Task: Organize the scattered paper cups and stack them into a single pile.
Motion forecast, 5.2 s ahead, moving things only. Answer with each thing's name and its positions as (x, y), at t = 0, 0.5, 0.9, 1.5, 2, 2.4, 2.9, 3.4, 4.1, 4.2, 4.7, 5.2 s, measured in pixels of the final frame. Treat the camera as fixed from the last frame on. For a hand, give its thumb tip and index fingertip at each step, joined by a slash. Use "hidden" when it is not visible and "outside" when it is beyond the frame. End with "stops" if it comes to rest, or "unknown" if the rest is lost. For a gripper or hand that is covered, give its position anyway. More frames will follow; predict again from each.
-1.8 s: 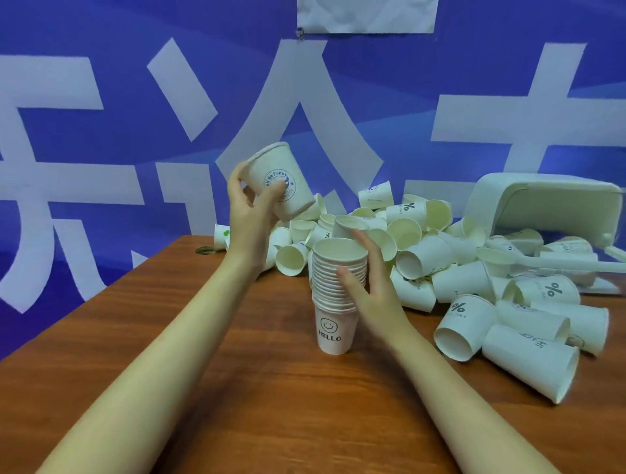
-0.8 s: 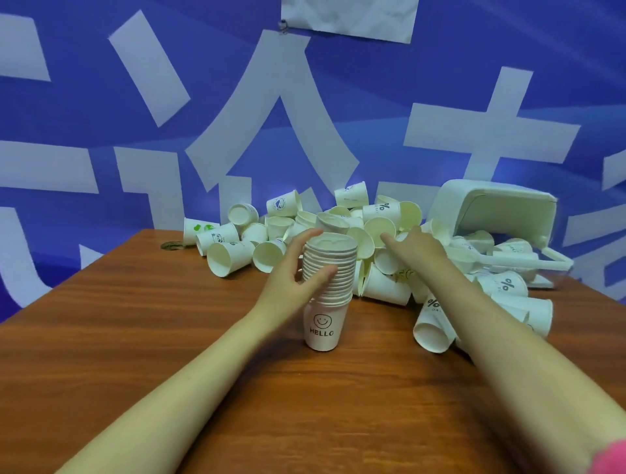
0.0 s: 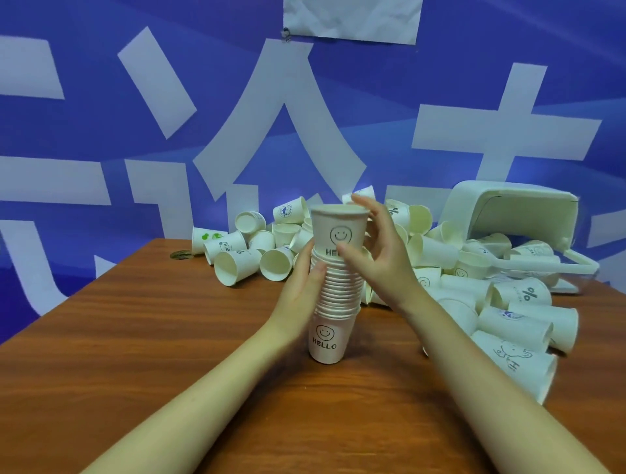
tall stack of paper cups with HELLO base: (334, 305) (334, 299) (341, 298) (337, 299) (335, 303) (327, 304) (330, 299) (293, 281) (331, 303) (336, 302) (339, 297) (392, 284)
paper cup with percent sign: (238, 266) (238, 266) (243, 262) (258, 209) (329, 222) (319, 227) hidden hidden hidden hidden hidden hidden
white paper cup: hidden hidden hidden hidden hidden hidden hidden (333, 242) (348, 226) (353, 233) hidden hidden
HELLO smiley paper cup: hidden hidden hidden hidden hidden hidden (363, 285) hidden hidden hidden hidden (344, 286)
left hand: (329, 255)/(330, 237) (302, 251)/(313, 241) (263, 265)/(232, 236) (245, 202)/(223, 169) (331, 210)/(337, 188) (297, 206)/(316, 200) (332, 243)/(325, 224) (299, 237)/(282, 210) (331, 250)/(335, 238) (330, 250)/(337, 237) (311, 255)/(311, 237) (345, 294)/(350, 264)
right hand: (337, 244)/(349, 202) (324, 284)/(349, 230) (326, 282)/(352, 228) (324, 281)/(359, 219) (339, 268)/(347, 225) (337, 265)/(329, 240) (365, 246)/(357, 241) (318, 232)/(343, 210) (335, 225)/(336, 196) (338, 234)/(332, 216) (325, 284)/(351, 242) (376, 260)/(411, 235)

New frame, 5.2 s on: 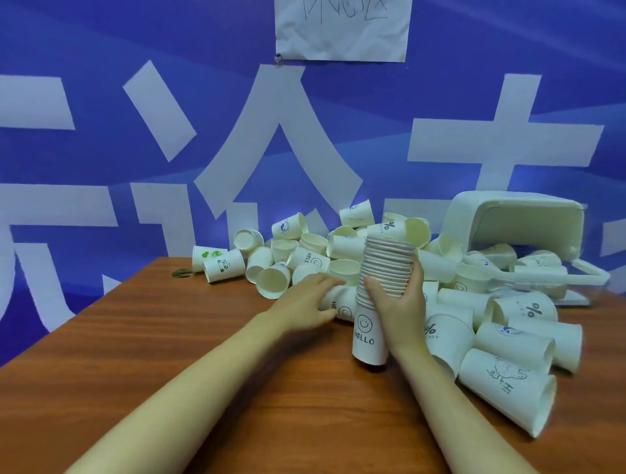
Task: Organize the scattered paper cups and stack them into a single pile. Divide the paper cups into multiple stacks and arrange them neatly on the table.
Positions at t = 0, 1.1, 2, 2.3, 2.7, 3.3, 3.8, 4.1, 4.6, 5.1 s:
tall stack of paper cups with HELLO base: (380, 301) (347, 308) (332, 305) (314, 301) (190, 274) (172, 268) stops
HELLO smiley paper cup: (339, 302) (276, 238) hidden hidden hidden hidden hidden hidden hidden hidden
HELLO paper cup, base of shorter stack: hidden (299, 291) (299, 291) (299, 291) (299, 291) (299, 289) (328, 308) (336, 309) (331, 307) (310, 324)
white paper cup with small print: (273, 281) (273, 281) (273, 281) (273, 281) (273, 281) (273, 281) (273, 281) (276, 275) (268, 268) (275, 251)
left hand: (338, 310)/(344, 280) (281, 240)/(251, 216) (318, 272)/(303, 242) (316, 283)/(288, 244) (203, 259)/(160, 220) (183, 256)/(149, 229) (252, 272)/(249, 249) (295, 273)/(260, 252) (279, 271)/(253, 263) (262, 250)/(250, 226)
right hand: (363, 277)/(400, 250) (336, 287)/(351, 259) (345, 287)/(344, 275) (333, 295)/(331, 276) (322, 326)/(320, 311) (282, 273)/(322, 278) (320, 309)/(347, 278) (327, 318)/(349, 279) (320, 309)/(348, 269) (302, 319)/(316, 283)

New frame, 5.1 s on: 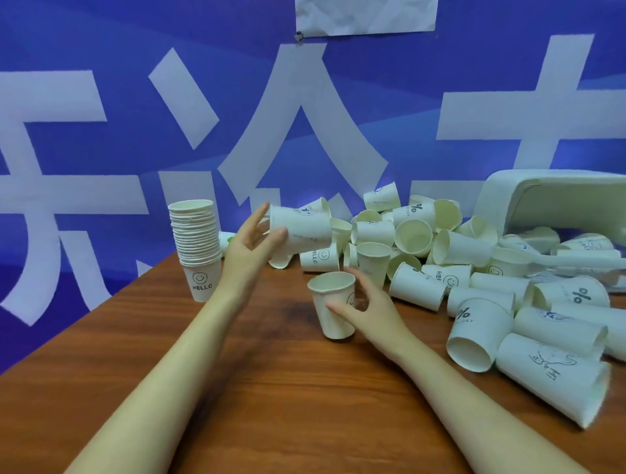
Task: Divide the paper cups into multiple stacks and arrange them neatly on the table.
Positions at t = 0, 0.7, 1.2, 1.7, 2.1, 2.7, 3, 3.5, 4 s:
HELLO paper cup, base of shorter stack: (335, 306) (335, 307) (308, 288) (306, 297) (324, 306) (333, 301) (352, 300) (384, 286) (371, 285)
white paper cup with small print: (298, 231) (317, 266) hidden hidden hidden hidden hidden hidden hidden
paper cup with green globe and heart: (373, 264) (373, 264) (371, 265) (359, 249) (369, 244) hidden hidden hidden hidden
HELLO smiley paper cup: (320, 258) (320, 258) (320, 258) (320, 258) (320, 258) (320, 258) (320, 258) (326, 256) (307, 253)
left hand: (285, 229)/(274, 206) (318, 277)/(312, 247) (318, 271)/(298, 243) (314, 272)/(303, 251) (332, 284)/(329, 260) (325, 270)/(326, 250) (334, 273)/(334, 251) (330, 272)/(332, 244) (316, 268)/(307, 244)
right hand: (327, 301)/(340, 265) (345, 289)/(338, 271) (373, 256)/(375, 242) (359, 233)/(371, 225) (382, 228)/(384, 217) (344, 283)/(346, 256) (344, 285)/(364, 251) (372, 270)/(397, 244) (355, 279)/(381, 245)

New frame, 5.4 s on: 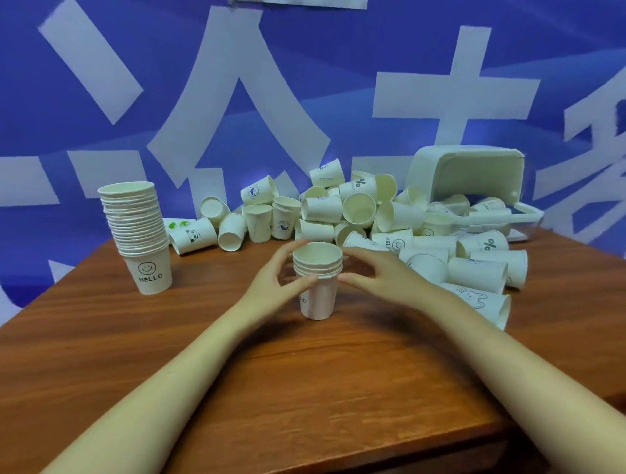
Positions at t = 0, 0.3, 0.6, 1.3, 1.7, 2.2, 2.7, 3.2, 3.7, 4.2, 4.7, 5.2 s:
HELLO paper cup, base of shorter stack: (318, 281) (333, 287) (355, 294) (311, 281) (310, 291) (318, 287) (344, 262) (347, 256) (337, 261) (323, 279) (320, 285) (333, 281)
paper cup with Hi bear drawing: (476, 305) (476, 305) (467, 314) (361, 228) (327, 250) hidden hidden hidden hidden hidden hidden hidden
paper cup with blue whale logo: (257, 222) (257, 222) (257, 222) (257, 222) (257, 222) (257, 222) (257, 222) (260, 221) (257, 222) (285, 211) (311, 227) hidden
left hand: (320, 277)/(311, 241) (337, 281)/(326, 244) (359, 282)/(339, 244) (315, 262)/(309, 246) (318, 268)/(313, 251) (312, 263)/(312, 248) (252, 242)/(244, 227) (271, 219)/(258, 209) (268, 216)/(251, 205) (284, 203)/(266, 186) (315, 228)/(298, 198) (332, 262)/(327, 239)
right hand: (336, 274)/(327, 251) (425, 270)/(420, 251) (456, 315)/(466, 295) (368, 213)/(386, 203) (321, 247)/(316, 229) (333, 247)/(309, 240) (331, 255)/(331, 231) (332, 255)/(348, 210) (324, 258)/(340, 224) (323, 261)/(320, 241) (325, 262)/(319, 240) (348, 261)/(362, 232)

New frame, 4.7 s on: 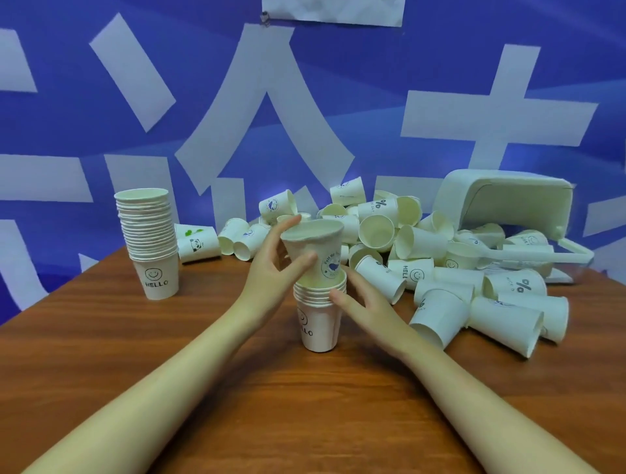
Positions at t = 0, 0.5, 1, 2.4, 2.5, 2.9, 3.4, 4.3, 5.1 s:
HELLO paper cup, base of shorter stack: (320, 313) (333, 311) (314, 299) (328, 306) (335, 299) (375, 279) (430, 251) (320, 315) (319, 301)
white paper cup with small lettering: (380, 279) (371, 272) (366, 270) (332, 265) hidden hidden hidden hidden hidden
white paper cup: (377, 233) (377, 233) (377, 233) (377, 233) (377, 233) (377, 233) (381, 232) (307, 252) hidden
left hand: (317, 253)/(304, 218) (333, 290)/(333, 264) (316, 273)/(313, 248) (318, 265)/(317, 253) (309, 256)/(319, 251) (341, 222)/(336, 203) (385, 246)/(387, 209) (315, 253)/(309, 222) (328, 275)/(315, 242)
right hand: (328, 289)/(324, 264) (358, 287)/(376, 258) (362, 270)/(375, 258) (318, 296)/(341, 247) (324, 293)/(349, 244) (358, 266)/(396, 236) (424, 234)/(464, 214) (312, 306)/(322, 253) (424, 282)/(448, 269)

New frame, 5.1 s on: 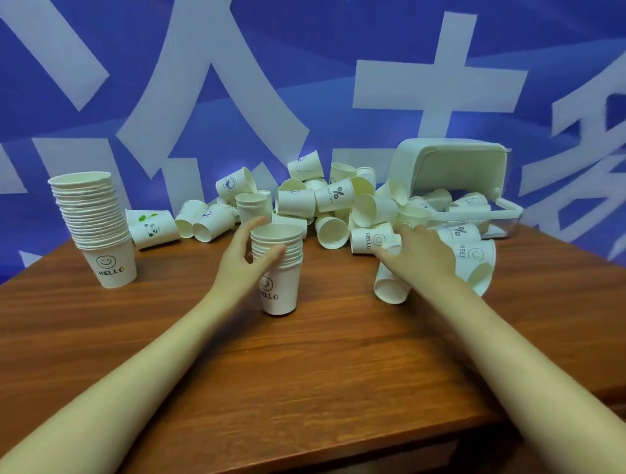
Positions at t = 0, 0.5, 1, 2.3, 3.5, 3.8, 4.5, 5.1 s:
HELLO paper cup, base of shorter stack: (278, 271) (295, 274) (296, 265) (333, 244) (273, 270) (275, 268) (191, 250) (205, 253)
paper cup with percent sign: (395, 277) (359, 227) (284, 222) hidden hidden hidden hidden hidden
white paper cup with small blue print: (296, 203) (296, 203) (296, 203) (290, 193) (272, 229) hidden hidden hidden
left hand: (284, 245)/(270, 215) (292, 247)/(284, 218) (279, 242)/(275, 218) (296, 202)/(297, 169) (253, 226)/(265, 213) (278, 242)/(265, 212) (189, 222)/(162, 201) (203, 220)/(193, 201)
right hand: (375, 245)/(397, 232) (355, 219)/(376, 200) (299, 230)/(299, 206) (319, 225)/(351, 195) (282, 246)/(281, 215) (286, 243)/(286, 219) (247, 205)/(250, 187) (248, 207)/(256, 212)

